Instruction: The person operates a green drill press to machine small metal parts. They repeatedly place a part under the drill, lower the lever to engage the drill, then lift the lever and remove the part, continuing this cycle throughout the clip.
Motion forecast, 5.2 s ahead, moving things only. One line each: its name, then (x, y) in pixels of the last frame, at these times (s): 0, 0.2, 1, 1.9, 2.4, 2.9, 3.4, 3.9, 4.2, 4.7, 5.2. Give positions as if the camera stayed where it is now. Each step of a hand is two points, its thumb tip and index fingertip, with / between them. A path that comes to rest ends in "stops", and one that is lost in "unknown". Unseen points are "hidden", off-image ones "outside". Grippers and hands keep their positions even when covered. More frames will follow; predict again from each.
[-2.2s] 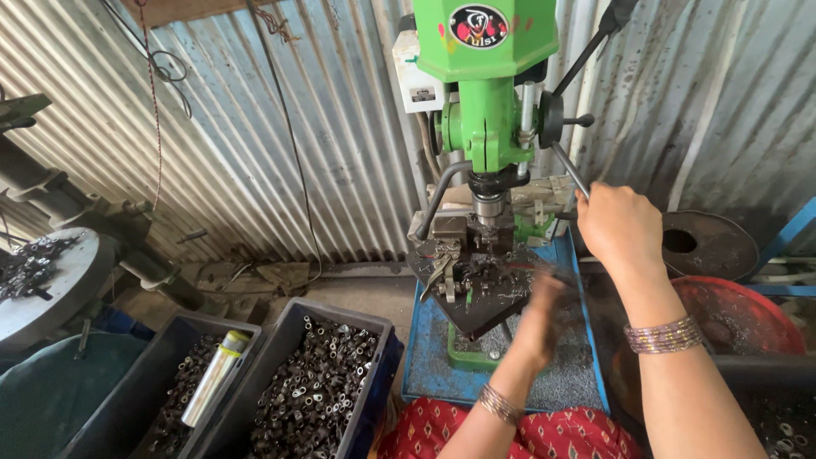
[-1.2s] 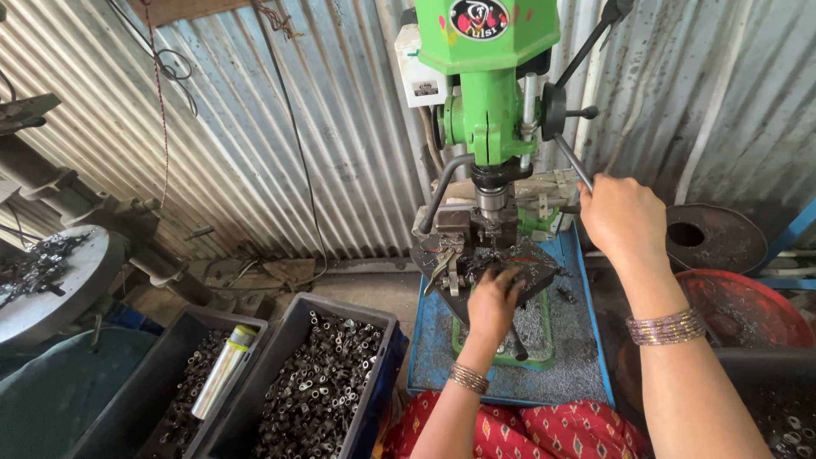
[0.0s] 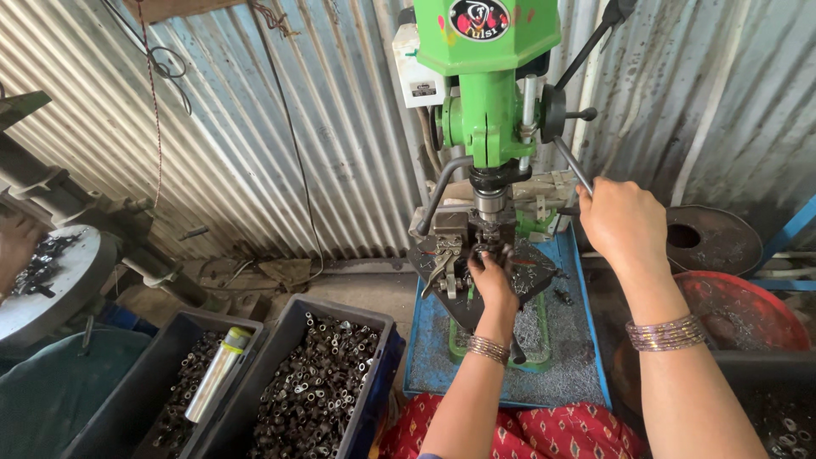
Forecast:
metal toggle clamp: (445, 265) (445, 265) (461, 257) stops
left hand: (481, 244)/(479, 239) (479, 243)/(482, 238) (436, 220)/(423, 214) (444, 216)/(434, 207) stops
right hand: (580, 188)/(597, 202) (580, 189)/(596, 202) (578, 187)/(593, 199) (569, 189)/(587, 195) (569, 189)/(586, 193) stops

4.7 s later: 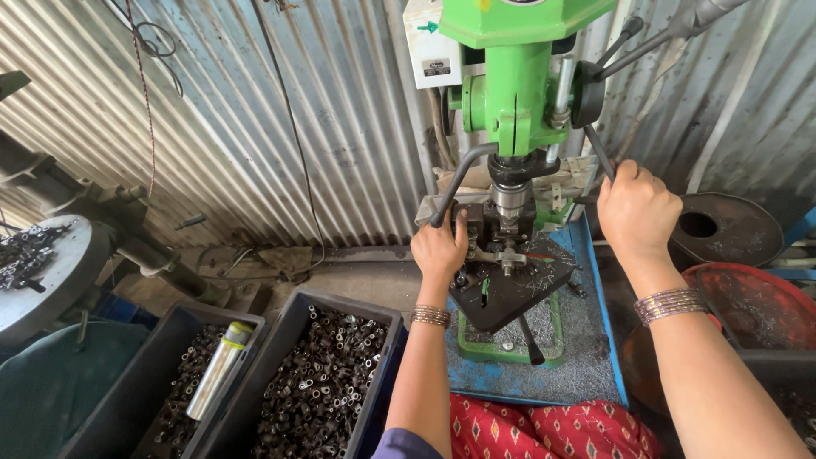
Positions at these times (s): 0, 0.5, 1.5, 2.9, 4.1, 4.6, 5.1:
metal toggle clamp: (479, 255) (478, 253) (477, 254) (457, 267) stops
small dark metal part: hidden hidden hidden hidden hidden (504, 296) (501, 250)
left hand: (463, 211)/(451, 203) (462, 210)/(450, 204) (460, 210)/(448, 206) (499, 249)/(520, 234) (513, 309)/(484, 285) (535, 312)/(528, 298) (501, 242)/(494, 236)
right hand: (604, 181)/(625, 186) (601, 181)/(623, 185) (599, 178)/(619, 183) (631, 194)/(653, 202) (624, 192)/(644, 200) stops

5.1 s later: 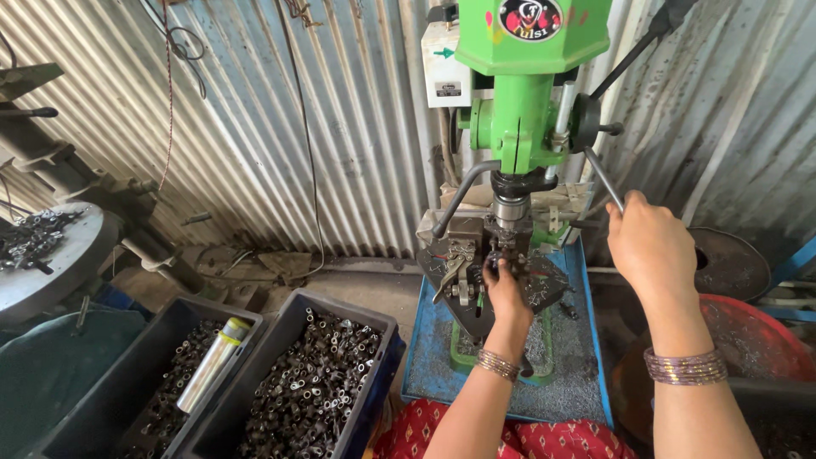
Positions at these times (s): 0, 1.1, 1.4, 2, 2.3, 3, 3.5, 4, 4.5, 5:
metal toggle clamp: (456, 272) (478, 261) stops
left hand: (499, 252)/(492, 245) (469, 222)/(451, 217) (469, 219)/(452, 213) (469, 218)/(456, 207) (469, 217)/(457, 207) (467, 219)/(454, 212) stops
right hand: (610, 206)/(628, 219) (605, 202)/(623, 214) (601, 207)/(620, 205) (601, 207)/(620, 201) (603, 206)/(620, 201) (601, 205)/(617, 201) (600, 205)/(617, 199) (600, 203)/(617, 197) stops

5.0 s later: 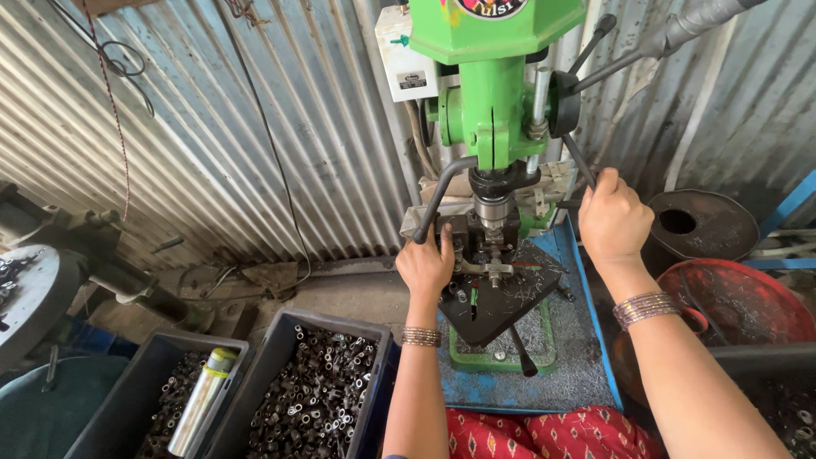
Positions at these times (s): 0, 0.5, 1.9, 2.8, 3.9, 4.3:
drill press feed lever with spokes: (565, 105) (563, 104) (578, 112) (592, 112) stops
metal toggle clamp: (467, 265) (466, 266) (447, 280) stops
small dark metal part: hidden hidden hidden hidden (548, 291) (494, 268)
left hand: (447, 225)/(432, 220) (445, 225)/(431, 222) (470, 256)/(495, 244) (525, 312)/(531, 286) (565, 294)/(548, 289) (498, 267)/(500, 260)
right hand: (586, 191)/(605, 180) (582, 188)/(602, 179) (620, 208)/(639, 213) (634, 209)/(653, 214) stops

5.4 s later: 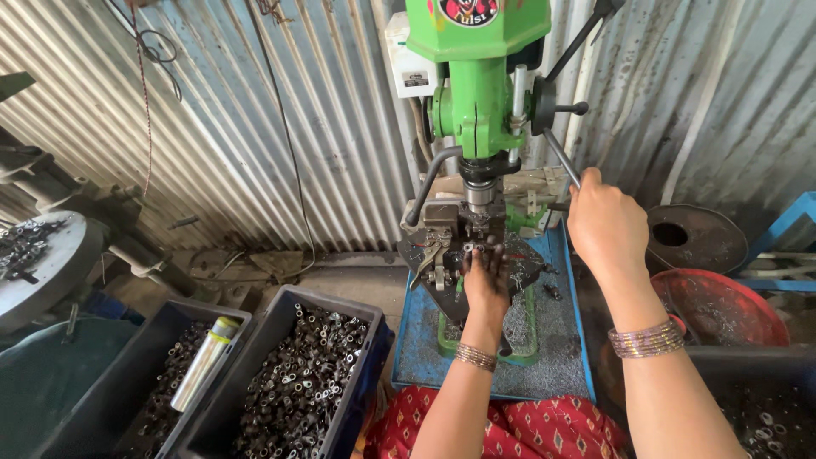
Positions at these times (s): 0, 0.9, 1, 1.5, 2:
small dark metal part: (473, 247) (476, 243) (475, 242) (477, 243) (477, 231)
left hand: (471, 247)/(474, 239) (471, 239)/(458, 228) (471, 238)/(457, 227) (482, 238)/(477, 232) (428, 232)/(422, 226)

